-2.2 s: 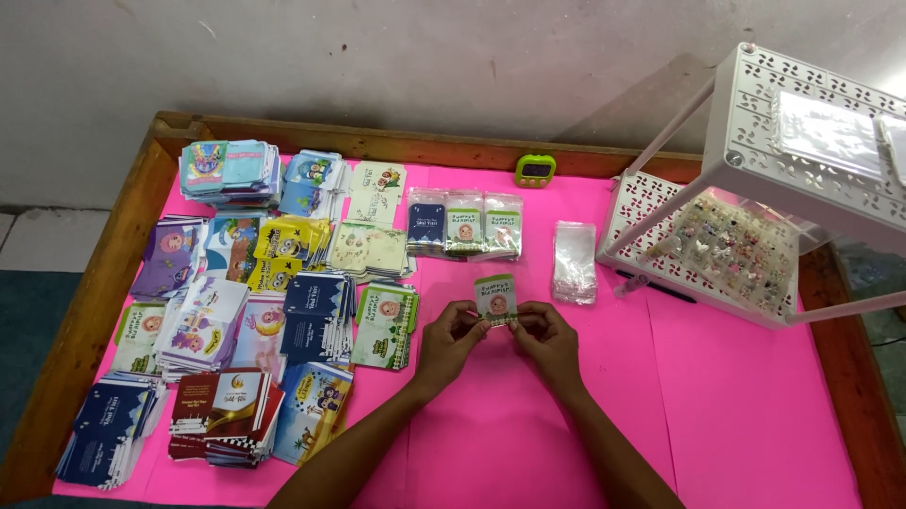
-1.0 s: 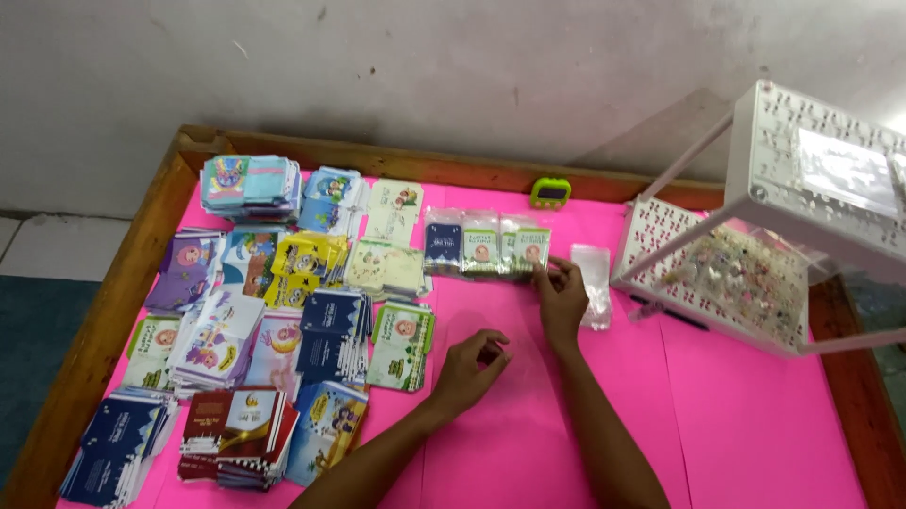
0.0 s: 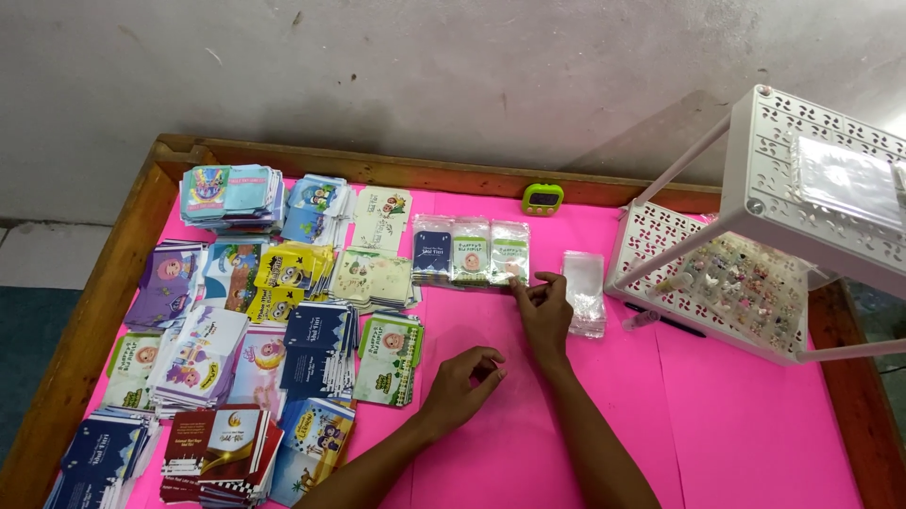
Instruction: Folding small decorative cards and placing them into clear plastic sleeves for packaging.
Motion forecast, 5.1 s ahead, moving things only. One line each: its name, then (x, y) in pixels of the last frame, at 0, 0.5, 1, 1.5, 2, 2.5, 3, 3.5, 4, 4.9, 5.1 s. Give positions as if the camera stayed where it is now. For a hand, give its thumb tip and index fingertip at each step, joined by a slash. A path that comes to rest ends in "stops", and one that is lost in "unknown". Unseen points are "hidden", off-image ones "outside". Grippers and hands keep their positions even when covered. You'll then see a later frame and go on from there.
left hand: (502, 373)/(501, 361) (503, 376)/(503, 365) (503, 375)/(502, 365) (494, 308)/(495, 288) (487, 283)/(492, 276) (484, 280)/(489, 275) (481, 283)/(489, 276) (489, 284)/(488, 274) (494, 286)/(491, 273) (499, 287)/(498, 273) (511, 324)/(512, 305)
right hand: (514, 283)/(535, 278) (504, 291)/(504, 270) (504, 290)/(502, 271) (501, 297)/(502, 274) (501, 294)/(498, 274) (502, 293)/(499, 274) (501, 290)/(499, 274) (512, 291)/(512, 266) (511, 285)/(542, 258) (512, 285)/(551, 261) (509, 323)/(524, 296)

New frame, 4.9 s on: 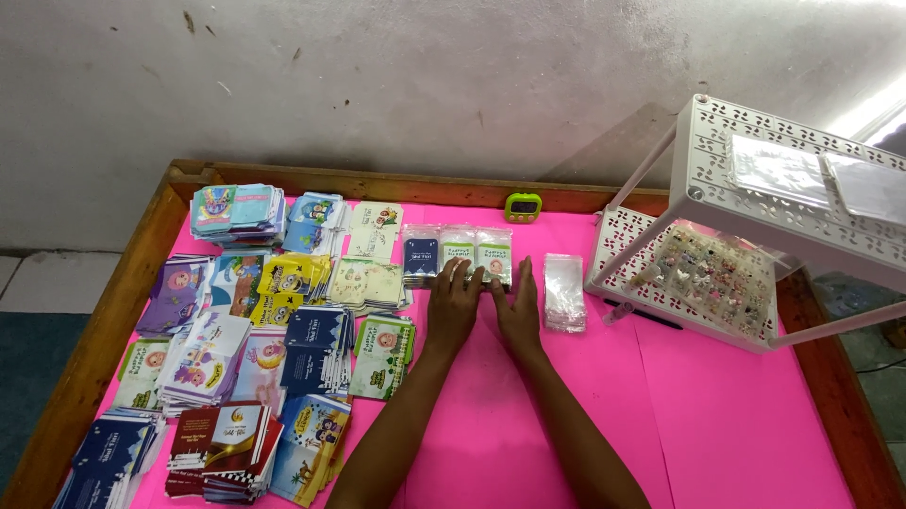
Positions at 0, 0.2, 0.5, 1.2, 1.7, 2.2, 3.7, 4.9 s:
unfolded green card with white back: (381, 358) (381, 358) (381, 358) (379, 341) (378, 335) (484, 389) (484, 363) (486, 364)
left hand: (482, 285)/(481, 270) (495, 318)/(494, 299) (465, 387)/(477, 354) (413, 353)/(401, 341) (397, 339)/(392, 340) (483, 356)/(486, 355) (478, 337)/(479, 322) (476, 337)/(477, 331)
right hand: (491, 277)/(528, 256) (490, 312)/(504, 289) (490, 365)/(485, 347) (440, 374)/(438, 351) (442, 374)/(441, 352) (520, 321)/(504, 322) (501, 337)/(496, 325) (500, 338)/(503, 321)

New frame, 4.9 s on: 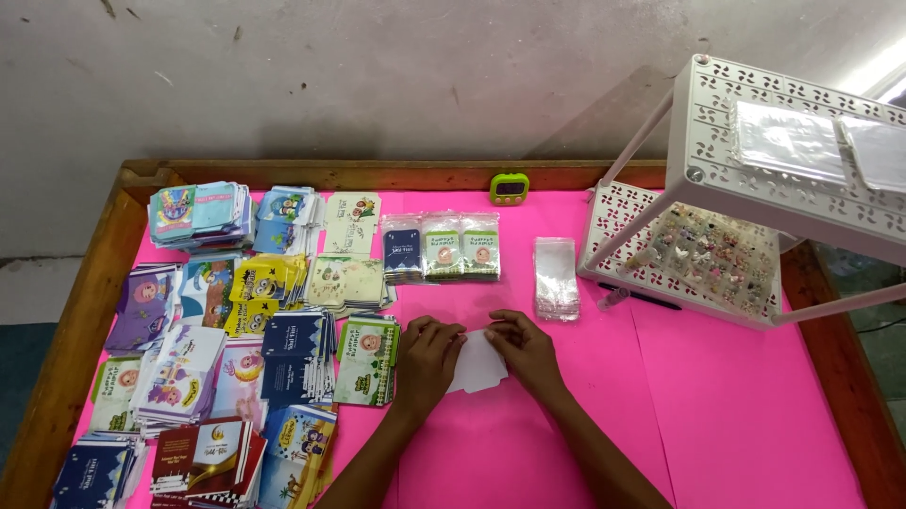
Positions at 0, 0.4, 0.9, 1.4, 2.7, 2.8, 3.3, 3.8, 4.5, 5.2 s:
unfolded green card with white back: (474, 362) (474, 366) (455, 328) (471, 344) (476, 355) (478, 354) (481, 351) (476, 352) (476, 353) (473, 370)
small clear glue tube: (614, 297) (614, 297) (614, 297) (614, 297) (521, 381) (521, 383) (490, 404) (507, 348) (513, 361) (609, 311)
left hand: (462, 335)/(463, 329) (462, 336)/(464, 328) (482, 353)/(477, 335) (486, 371)/(486, 352) (482, 369)/(486, 348) (482, 369)/(486, 348) (483, 369)/(486, 348) (487, 371)/(486, 350) (485, 370)/(481, 356) (490, 407)/(505, 378)
right hand: (488, 334)/(491, 315) (489, 341)/(489, 321) (492, 342)/(497, 320) (545, 307)/(545, 297) (506, 377)/(511, 369) (508, 377)/(514, 372) (477, 400)/(481, 395) (495, 345)/(502, 340) (503, 362)/(510, 358) (586, 307)/(604, 299)

